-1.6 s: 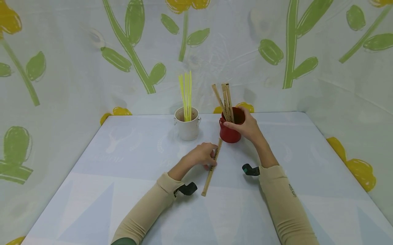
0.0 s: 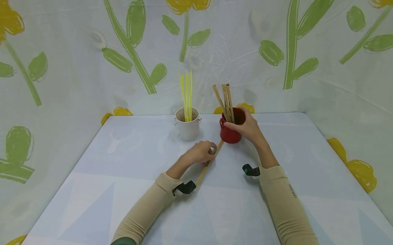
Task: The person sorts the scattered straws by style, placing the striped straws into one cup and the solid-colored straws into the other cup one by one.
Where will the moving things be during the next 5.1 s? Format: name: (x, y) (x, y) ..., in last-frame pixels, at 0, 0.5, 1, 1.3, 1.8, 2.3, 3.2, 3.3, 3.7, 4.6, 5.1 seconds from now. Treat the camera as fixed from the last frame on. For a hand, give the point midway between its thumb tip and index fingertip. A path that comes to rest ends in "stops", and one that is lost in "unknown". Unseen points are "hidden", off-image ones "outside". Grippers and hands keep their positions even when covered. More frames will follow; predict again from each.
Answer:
brown paper-wrapped straw: (208, 166) (209, 165) (213, 161) (216, 148) (215, 139) (215, 131) (216, 90) (217, 87) (222, 87) (227, 99) (229, 111)
left hand: (215, 154) (217, 156) (219, 155) (219, 143) (217, 133) (216, 126) (216, 87) (217, 85) (221, 84) (226, 95) (225, 96)

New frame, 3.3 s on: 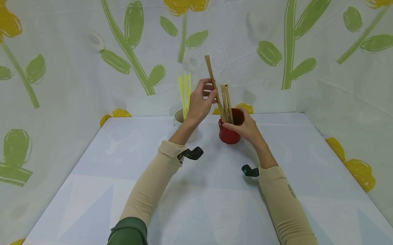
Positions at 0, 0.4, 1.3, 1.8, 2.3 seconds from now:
brown paper-wrapped straw: (215, 88) (220, 88) (226, 100) (227, 111) hidden
left hand: (215, 86) (220, 85) (224, 96) (223, 96) unknown

